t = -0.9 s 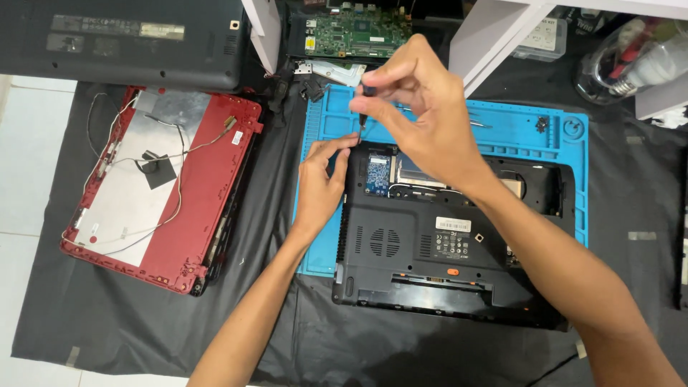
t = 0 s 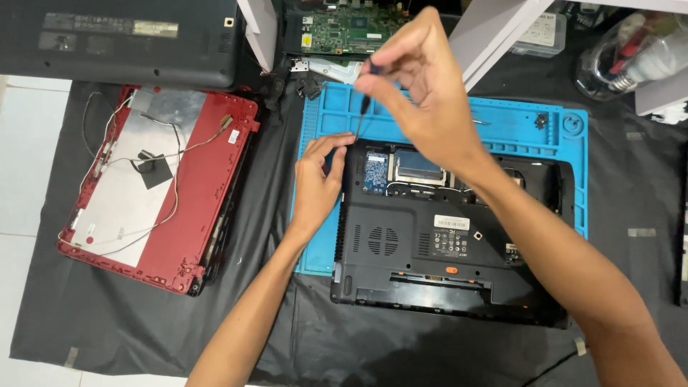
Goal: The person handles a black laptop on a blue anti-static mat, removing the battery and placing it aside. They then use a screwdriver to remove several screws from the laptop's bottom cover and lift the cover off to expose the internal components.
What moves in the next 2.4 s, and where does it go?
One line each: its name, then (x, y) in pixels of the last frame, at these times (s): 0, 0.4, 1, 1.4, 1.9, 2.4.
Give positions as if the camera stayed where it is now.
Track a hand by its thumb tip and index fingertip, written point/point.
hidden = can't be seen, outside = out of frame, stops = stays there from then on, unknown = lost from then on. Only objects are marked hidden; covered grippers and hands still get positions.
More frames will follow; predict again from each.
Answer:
black screwdriver with blue cap: (365, 100) (360, 100) (372, 89) (558, 106) (618, 213) (616, 218)
left hand: (342, 149)/(352, 137) (343, 150)/(352, 138) (348, 151)/(349, 135) (353, 149)/(344, 151) (530, 169)/(523, 163) (577, 129)/(585, 125)
right hand: (362, 88)/(381, 57) (358, 96)/(371, 58) (375, 87)/(406, 46) (559, 107)/(600, 69) (622, 186)/(635, 164) (607, 197)/(633, 167)

